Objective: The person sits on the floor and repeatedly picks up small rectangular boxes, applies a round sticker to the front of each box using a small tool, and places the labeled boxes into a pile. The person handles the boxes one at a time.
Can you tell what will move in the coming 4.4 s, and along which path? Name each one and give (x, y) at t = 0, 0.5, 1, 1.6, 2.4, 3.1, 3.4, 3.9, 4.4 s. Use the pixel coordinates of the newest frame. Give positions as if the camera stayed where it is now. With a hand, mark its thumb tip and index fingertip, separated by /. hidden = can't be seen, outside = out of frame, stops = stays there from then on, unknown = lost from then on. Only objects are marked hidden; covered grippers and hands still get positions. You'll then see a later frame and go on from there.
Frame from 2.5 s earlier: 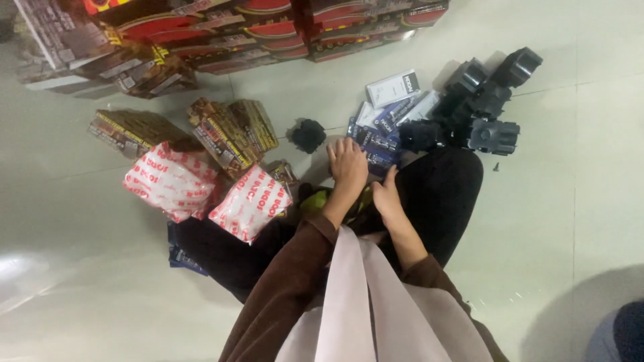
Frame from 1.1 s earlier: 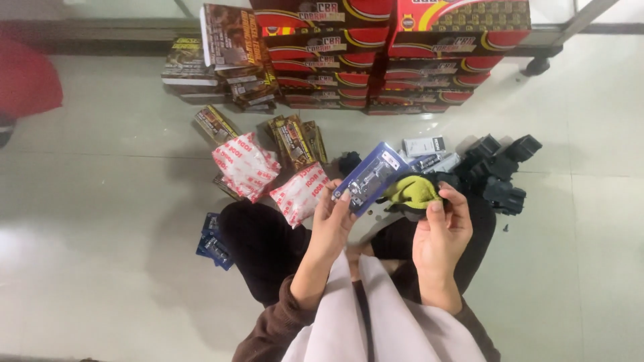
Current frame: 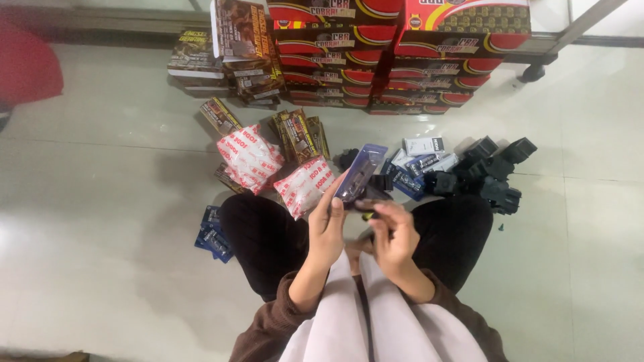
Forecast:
blue and white Kodai blister pack: (360, 175) (369, 182) (375, 179) (371, 186) (355, 190) (356, 199) (361, 190) (355, 173) (348, 172)
gray and lime green cloth: (374, 203) (369, 207) (361, 216) (381, 182) (393, 192) (376, 202) (388, 182) (348, 208) (362, 200)
left hand: (337, 196)/(344, 172) (346, 202)/(356, 176) (346, 201)/(359, 177) (344, 202)/(359, 176) (354, 199)/(346, 178) (362, 207)/(358, 182) (359, 203)/(354, 180) (331, 191)/(343, 176) (321, 194)/(333, 173)
right hand: (373, 221)/(379, 206) (376, 192)/(386, 191) (367, 200)/(354, 198) (387, 190)/(372, 181) (409, 190)/(410, 183) (379, 183)/(378, 174) (384, 188)/(387, 188) (353, 208)/(349, 204) (341, 212)/(337, 208)

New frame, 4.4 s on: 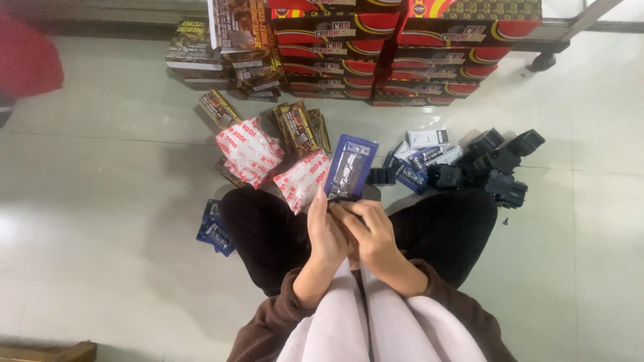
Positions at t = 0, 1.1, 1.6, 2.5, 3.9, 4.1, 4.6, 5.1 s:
blue and white Kodai blister pack: (350, 168) (359, 172) (363, 181) (389, 196) (352, 203) (351, 206) (353, 189) (351, 204)
gray and lime green cloth: (364, 196) (375, 192) (387, 195) (400, 199) (389, 212) (347, 217) (341, 210) (361, 167)
left hand: (322, 190)/(335, 168) (336, 192)/(352, 183) (335, 192)/(350, 179) (373, 210)/(370, 199) (336, 195)/(362, 161) (333, 193)/(364, 163) (336, 169)/(370, 144) (342, 172)/(366, 176)
right hand: (342, 210)/(339, 205) (366, 201)/(366, 202) (399, 185)/(399, 179) (414, 186)/(407, 194) (341, 237)/(339, 229) (351, 223)/(344, 220) (343, 213)/(334, 210) (363, 174)/(360, 165)

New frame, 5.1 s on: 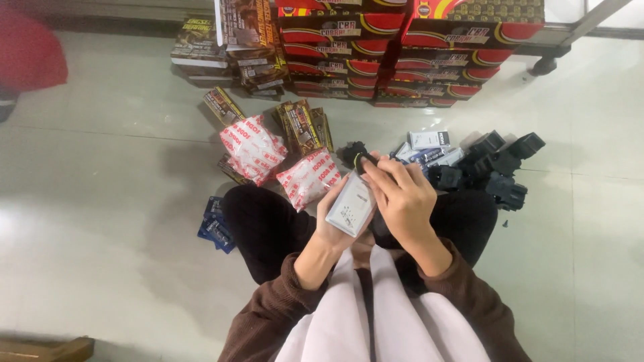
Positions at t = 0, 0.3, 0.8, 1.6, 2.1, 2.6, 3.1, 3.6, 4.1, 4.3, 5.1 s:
blue and white Kodai blister pack: (353, 201) (353, 190) (353, 204) (350, 200) (350, 191) (346, 190) (343, 189) (346, 189) (343, 188) (343, 190) (353, 199)
gray and lime green cloth: (364, 164) (398, 199) (369, 175) (375, 178) (344, 211) (363, 208) (352, 218) (343, 217) (349, 224) (369, 220) (333, 217)
left hand: (345, 170)/(368, 174) (338, 172)/(368, 150) (343, 168)/(364, 175) (340, 182)/(370, 156) (335, 174)/(367, 151) (331, 173)/(359, 150) (325, 172)/(353, 144) (332, 175)/(354, 146) (326, 174)/(350, 145) (325, 175)/(351, 145) (343, 186)/(366, 159)
right hand: (366, 171)/(363, 162) (342, 208)/(337, 204) (369, 184)/(369, 176) (375, 183)/(373, 178) (341, 217)/(340, 213) (332, 226)/(327, 218) (360, 215)/(351, 211) (336, 217)/(332, 216) (347, 220)/(346, 226) (384, 202)/(373, 203) (342, 216)/(328, 214)

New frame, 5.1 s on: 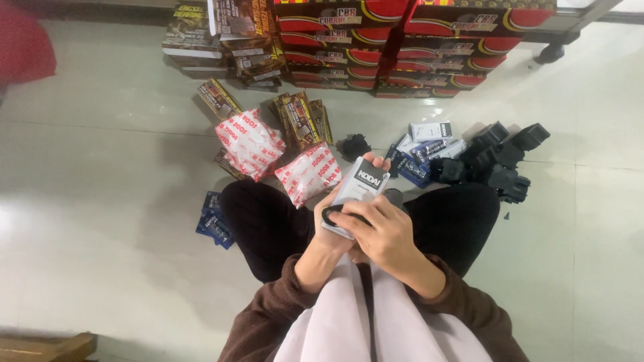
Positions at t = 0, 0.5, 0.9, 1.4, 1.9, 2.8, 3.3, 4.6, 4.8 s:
gray and lime green cloth: (336, 215) (350, 194) (351, 210) (365, 182) (375, 218) (378, 191) (342, 209) (373, 173) (387, 204)
left hand: (346, 181)/(370, 153) (347, 184)/(373, 157) (349, 181)/(376, 156) (353, 183)/(380, 157) (339, 181)/(369, 149) (352, 189)/(367, 172) (347, 175)/(379, 153) (351, 177)/(364, 166) (346, 168)/(362, 156)
right hand: (346, 214)/(331, 212) (358, 196)/(349, 195) (365, 209)/(347, 208) (372, 186)/(362, 186) (355, 239)/(350, 230) (380, 174)/(374, 169) (350, 213)/(338, 207) (380, 174)/(371, 172) (394, 175)/(377, 176)

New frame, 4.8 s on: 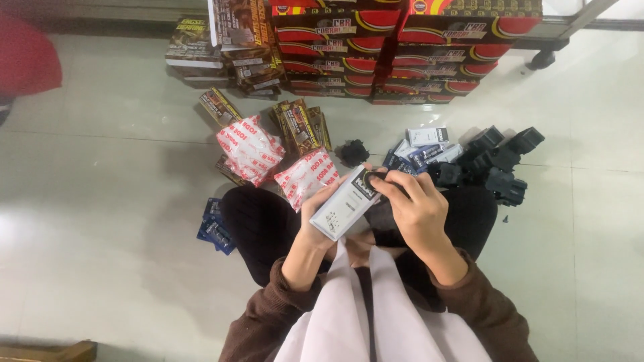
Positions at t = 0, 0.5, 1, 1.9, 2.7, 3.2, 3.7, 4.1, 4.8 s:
blue and white Kodai blister pack: (346, 203) (351, 198) (348, 197) (356, 201) (351, 189) (379, 178) (385, 167) (380, 164) (370, 167)
gray and lime green cloth: (382, 206) (390, 192) (379, 188) (383, 186) (365, 219) (392, 211) (365, 187) (362, 189) (374, 205)
left hand: (342, 171)/(357, 160) (338, 175)/(367, 156) (342, 173)/(365, 154) (347, 181)/(366, 159) (342, 175)/(346, 151) (355, 186)/(349, 168) (360, 189)/(361, 175) (354, 186)/(356, 171) (339, 179)/(343, 167)
right hand: (389, 178)/(373, 178) (364, 205)/(353, 201) (385, 186)/(379, 179) (388, 177)/(382, 175) (351, 222)/(358, 206) (414, 174)/(411, 169) (367, 189)/(363, 182) (365, 188)/(361, 181) (395, 181)/(383, 177)

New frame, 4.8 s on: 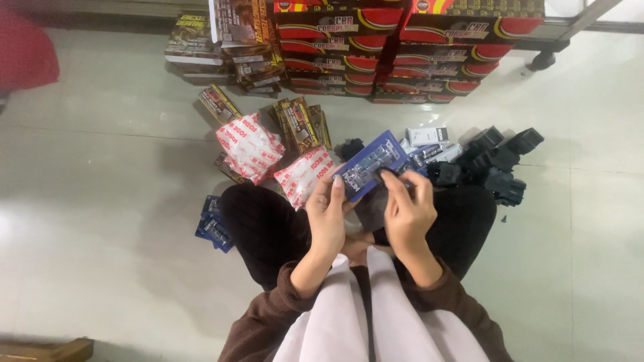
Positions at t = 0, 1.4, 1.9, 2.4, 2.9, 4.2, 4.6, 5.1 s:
blue and white Kodai blister pack: (369, 167) (374, 175) (372, 173) (370, 172) (340, 189) (197, 221) (176, 213) hidden
gray and lime green cloth: (373, 205) (389, 197) (385, 203) (388, 211) (380, 218) (393, 202) stops
left hand: (338, 179)/(343, 166) (342, 183)/(349, 171) (339, 181)/(345, 170) (339, 180)/(345, 170) (318, 190)/(321, 182) (194, 246)/(184, 249) (226, 201)/(227, 198) (400, 161)/(403, 156)
right hand: (395, 181)/(382, 177) (411, 166)/(406, 163) (410, 167)/(406, 161) (415, 183)/(417, 177) (378, 188)/(372, 188) (222, 219)/(225, 202) (265, 220)/(251, 219) (417, 190)/(425, 182)

